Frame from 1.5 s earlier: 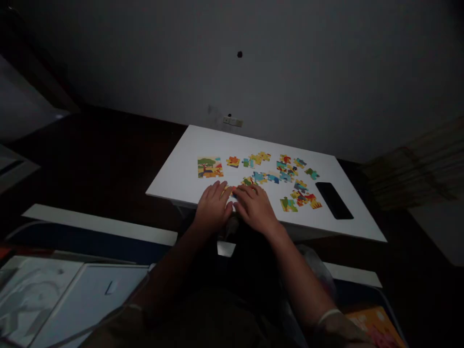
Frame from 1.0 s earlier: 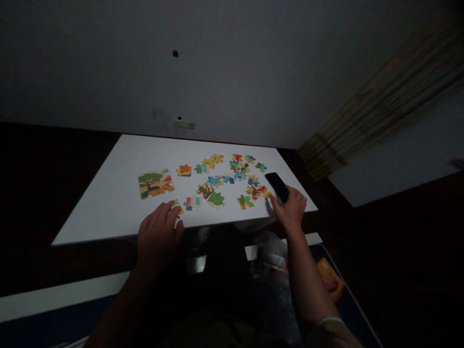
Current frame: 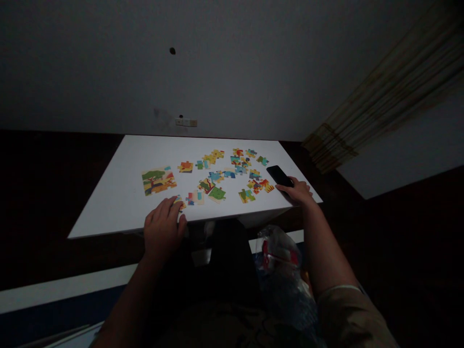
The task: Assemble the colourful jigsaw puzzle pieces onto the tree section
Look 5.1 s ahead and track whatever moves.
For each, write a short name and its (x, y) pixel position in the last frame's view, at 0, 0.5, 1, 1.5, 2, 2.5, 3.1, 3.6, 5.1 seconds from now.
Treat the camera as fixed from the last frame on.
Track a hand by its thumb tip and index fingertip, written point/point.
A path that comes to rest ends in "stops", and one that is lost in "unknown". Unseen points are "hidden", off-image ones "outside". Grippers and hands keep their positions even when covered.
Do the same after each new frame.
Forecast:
green treetop puzzle piece: (217, 193) (217, 193) (217, 193) (217, 193) (217, 193) (217, 193) (217, 193) (226, 193) (235, 184)
pink and blue puzzle piece: (195, 198) (195, 198) (195, 198) (195, 198) (195, 198) (195, 198) (195, 198) (210, 199) (228, 194)
yellow patterned puzzle piece: (180, 203) (180, 203) (180, 203) (180, 203) (180, 203) (180, 203) hidden hidden (206, 196)
left hand: (182, 217)/(183, 202) (182, 217)/(183, 202) (183, 216)/(183, 201) (183, 216)/(183, 201) (183, 215)/(183, 201) (192, 207)/(192, 200) (195, 206)/(198, 196) (207, 212)/(209, 198) (227, 221)/(230, 201)

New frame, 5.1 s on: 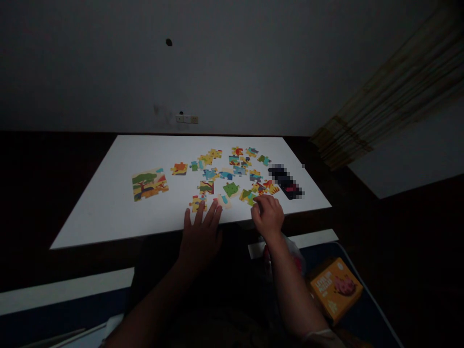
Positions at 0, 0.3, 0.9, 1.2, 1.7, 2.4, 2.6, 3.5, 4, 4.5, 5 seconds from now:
yellow and blue puzzle piece: (255, 175) (255, 175) (255, 175) (255, 175) (255, 175) (250, 175) (251, 176) (160, 201) (158, 202) (161, 200) (162, 203)
left hand: (221, 231)/(224, 208) (217, 224)/(219, 203) (224, 211)/(225, 193) (227, 209)/(229, 190) (232, 207)/(236, 191) (230, 213)/(233, 196) (228, 215)/(232, 198) (139, 213)/(142, 199) (140, 213)/(143, 199) (142, 214)/(146, 199) (140, 214)/(139, 195)
right hand: (257, 205)/(255, 200) (259, 205)/(256, 198) (268, 195)/(267, 186) (252, 194)/(248, 185) (251, 193)/(245, 187) (249, 179)/(250, 172) (248, 178)/(250, 172) (161, 200)/(157, 194) (159, 201)/(157, 196) (159, 205)/(164, 192) (155, 211)/(161, 201)

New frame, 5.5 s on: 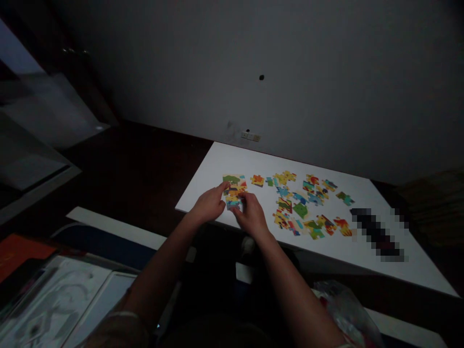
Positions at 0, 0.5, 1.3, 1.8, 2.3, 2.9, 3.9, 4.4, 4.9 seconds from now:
yellow, blue and grey puzzle piece: (330, 185) (330, 185) (330, 185) (330, 185) (330, 185) (330, 185) (330, 185) (328, 184) (292, 192)
left hand: (223, 200)/(229, 181) (225, 200)/(231, 189) (228, 200)/(233, 192) (234, 198)/(235, 193) (243, 202)/(242, 187) (243, 201)/(242, 188) (240, 200)/(239, 185) (239, 201)/(239, 187) (238, 202)/(239, 189)
right hand: (234, 206)/(238, 193) (231, 205)/(234, 194) (231, 214)/(228, 208) (296, 231)/(293, 228) (375, 228)/(368, 241) (359, 227)/(360, 243) (336, 177)/(341, 176) (326, 180)/(335, 177) unknown

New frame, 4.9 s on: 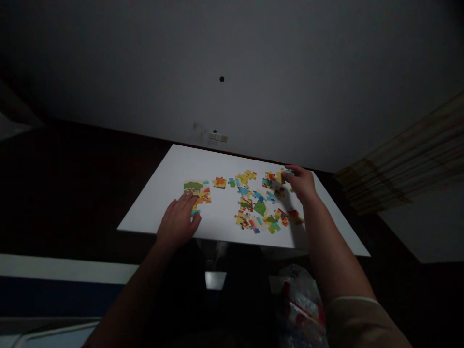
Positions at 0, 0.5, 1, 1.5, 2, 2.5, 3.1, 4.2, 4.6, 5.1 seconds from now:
yellow, blue and grey puzzle piece: (254, 193) (217, 209) (208, 210) stops
left hand: (197, 213)/(198, 198) (194, 215)/(197, 203) (193, 214)/(196, 202) (191, 214)/(197, 202) (191, 214)/(196, 204) (194, 213)/(198, 207) stops

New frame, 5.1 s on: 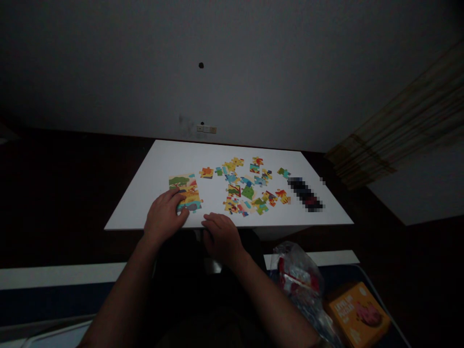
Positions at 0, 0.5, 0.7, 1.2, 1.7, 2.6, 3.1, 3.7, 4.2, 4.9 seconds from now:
left hand: (185, 208)/(186, 198) (186, 207)/(186, 198) (186, 206)/(186, 198) (185, 204)/(186, 198) (178, 205)/(186, 198) (186, 204)/(187, 197) (185, 205)/(187, 194) (183, 203)/(185, 193) (184, 205)/(182, 190) (168, 207)/(168, 189)
right hand: (207, 233)/(202, 225) (207, 233)/(202, 225) (207, 233)/(202, 225) (208, 233)/(202, 225) (208, 234)/(202, 227) (265, 216)/(262, 214) (265, 216)/(262, 214) (255, 193)/(253, 191) (216, 176)/(213, 165) (212, 182)/(207, 173)

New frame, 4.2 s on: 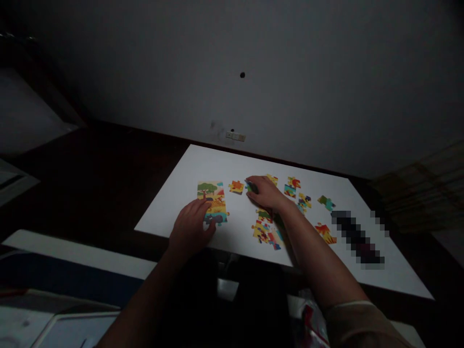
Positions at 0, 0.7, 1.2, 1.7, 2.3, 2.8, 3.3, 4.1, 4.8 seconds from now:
orange and yellow puzzle piece: (236, 188) (239, 194) (242, 196) stops
left hand: (212, 220)/(213, 203) (197, 219)/(199, 200) (215, 220)/(215, 204) stops
right hand: (248, 192)/(246, 179) (243, 199)/(239, 188) (288, 201)/(282, 195) (302, 189)/(299, 183) (295, 192)/(292, 186) (317, 216)/(308, 210) (317, 251)/(325, 229) (310, 248)/(312, 230) (275, 254)/(268, 245)

